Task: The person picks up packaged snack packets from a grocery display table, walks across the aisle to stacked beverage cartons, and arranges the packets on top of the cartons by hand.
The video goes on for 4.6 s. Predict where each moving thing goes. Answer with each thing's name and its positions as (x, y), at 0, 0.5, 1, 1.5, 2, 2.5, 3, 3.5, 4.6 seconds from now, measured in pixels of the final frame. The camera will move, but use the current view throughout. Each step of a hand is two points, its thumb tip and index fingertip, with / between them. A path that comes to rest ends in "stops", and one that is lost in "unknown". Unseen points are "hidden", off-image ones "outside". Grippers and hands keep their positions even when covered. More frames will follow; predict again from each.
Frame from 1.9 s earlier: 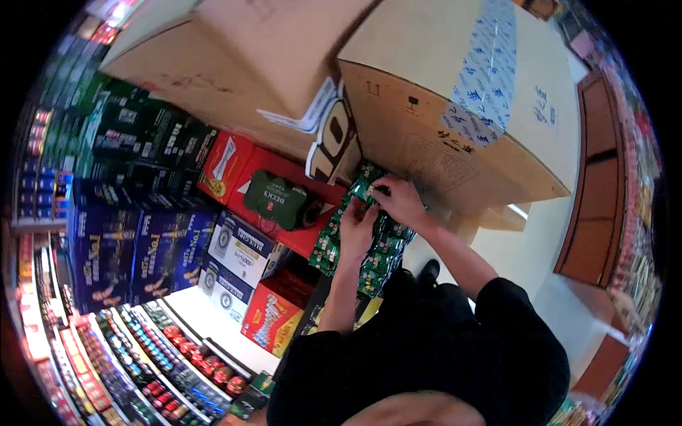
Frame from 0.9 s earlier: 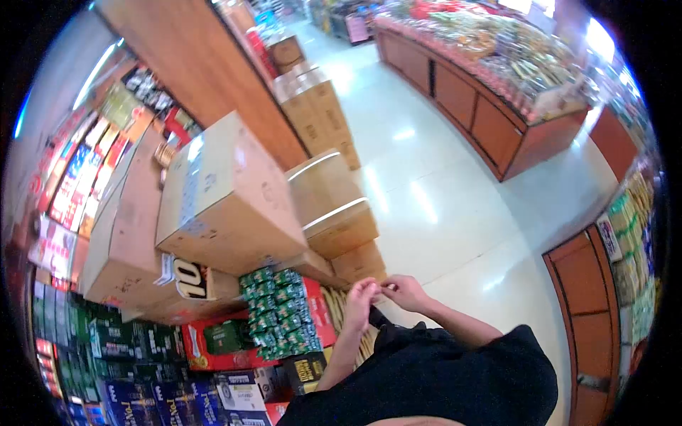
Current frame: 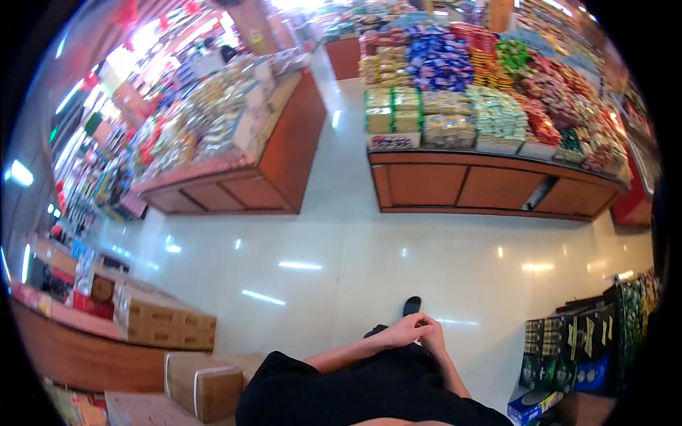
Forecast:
left hand: (431, 328)/(433, 326) (496, 239)/(494, 242) (541, 201)/(537, 201) (569, 178)/(564, 182) (571, 137)/(568, 140) (573, 134)/(570, 137) (584, 132)/(582, 136) (574, 135)/(574, 130) (574, 135)/(573, 141)
right hand: (416, 326)/(414, 322) (482, 243)/(484, 236) (531, 205)/(529, 194) (555, 184)/(553, 174) (562, 139)/(561, 133) (567, 134)/(565, 129) (579, 136)/(578, 134) (580, 131)/(578, 134) (574, 133)/(575, 137)

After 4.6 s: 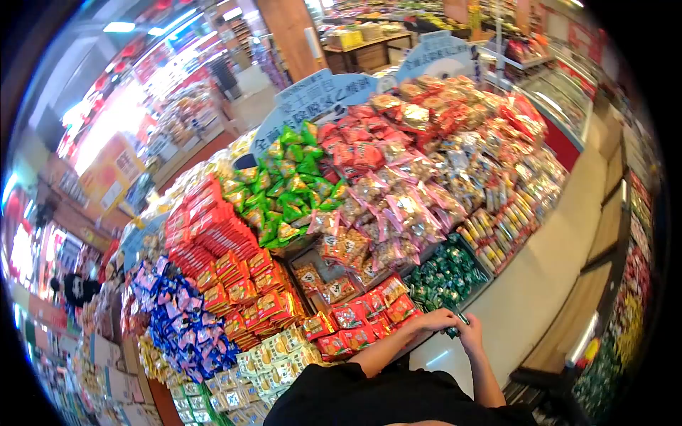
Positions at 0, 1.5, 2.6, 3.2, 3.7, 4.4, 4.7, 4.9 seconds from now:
green snack packets: (456, 323) outside hidden hidden hidden hidden hidden hidden
left hand: (456, 322)/(455, 328) outside unknown
right hand: (456, 316)/(458, 323) outside unknown

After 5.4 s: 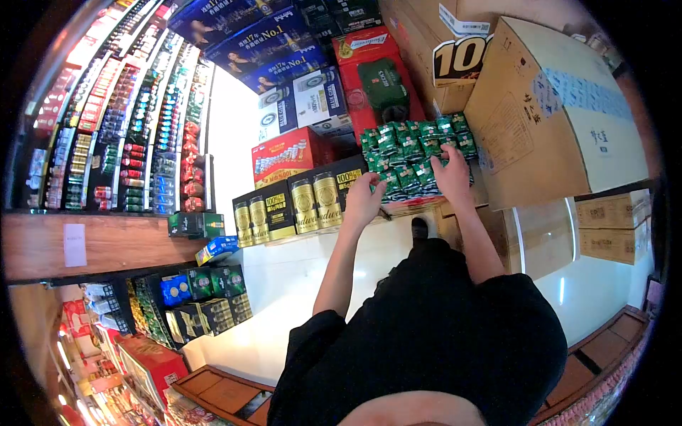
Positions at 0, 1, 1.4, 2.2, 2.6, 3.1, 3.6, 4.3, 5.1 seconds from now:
left hand: (382, 183)/(375, 177) (422, 132)/(417, 129) (453, 130)/(449, 126) (432, 161)/(433, 149) (342, 266)/(333, 252) (301, 367)/(296, 366) (282, 401)/(281, 402) (244, 416)/(244, 416) (216, 420)/(218, 421)
right hand: (433, 160)/(444, 148) (437, 133)/(438, 133) (463, 136)/(466, 130) (438, 160)/(440, 146) (336, 255)/(330, 249) (296, 368)/(292, 367) (277, 402)/(278, 402) (238, 417)/(240, 416) (214, 419)/(215, 419)

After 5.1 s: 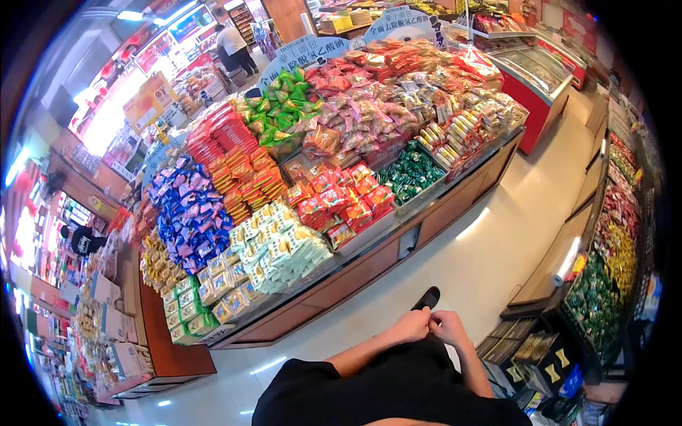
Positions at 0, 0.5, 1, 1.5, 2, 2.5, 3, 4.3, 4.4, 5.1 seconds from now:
green snack packets: hidden hidden hidden hidden (418, 155) (441, 168) (456, 276) outside outside outside
left hand: (427, 325)/(424, 317) (450, 218)/(442, 212) (427, 183)/(420, 176) (419, 165)/(410, 162) (420, 162)/(413, 162) (442, 166)/(435, 164) (455, 278)/(460, 274) outside outside outside
right hand: (432, 321)/(431, 320) (451, 210)/(448, 210) (430, 173)/(430, 170) (420, 162)/(426, 158) (421, 153)/(426, 154) (449, 169)/(448, 170) (458, 281)/(454, 281) outside outside outside

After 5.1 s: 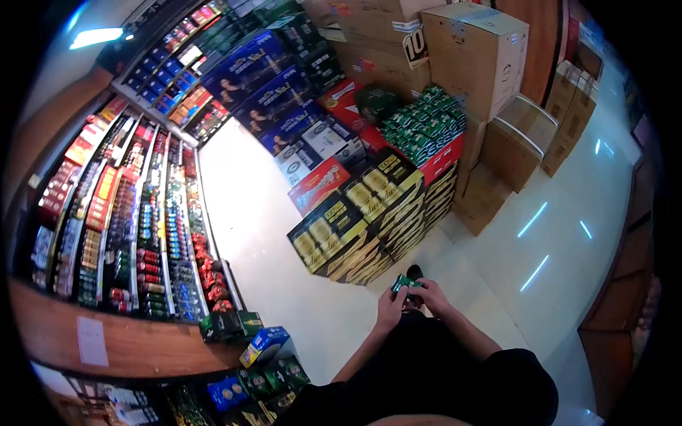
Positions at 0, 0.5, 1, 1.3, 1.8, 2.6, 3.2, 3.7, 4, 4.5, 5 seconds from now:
green snack packets: (406, 286) (432, 159) (463, 111) (463, 109) (460, 107) hidden hidden hidden hidden hidden hidden
left hand: (405, 286)/(407, 289) (431, 160)/(429, 165) (464, 112)/(460, 112) (468, 115)/(460, 114) (473, 117)/(461, 115) (438, 318)/(441, 320) (407, 393)/(410, 389) (388, 410)/(390, 404) outside outside outside
right hand: (411, 288)/(410, 291) (438, 167)/(438, 170) (468, 113)/(468, 117) (468, 108)/(467, 110) (469, 106)/(467, 112) (395, 339)/(405, 335) (410, 387)/(406, 376) (384, 415)/(387, 410) outside outside outside

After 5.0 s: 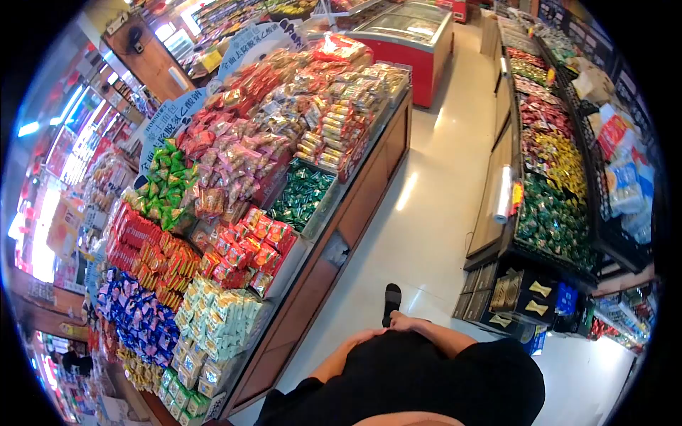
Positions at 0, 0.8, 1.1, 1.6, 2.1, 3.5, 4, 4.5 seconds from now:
green snack packets: hidden hidden (323, 181) (322, 181) (344, 177) outside outside outside
left hand: (386, 331)/(388, 337) (355, 226)/(350, 229) (318, 182)/(317, 182) (322, 186)/(318, 183) (341, 174)/(343, 171) outside outside outside
right hand: (384, 330)/(390, 332) (345, 198)/(347, 198) (326, 180)/(329, 180) (322, 180)/(331, 179) (344, 184)/(352, 183) outside outside outside

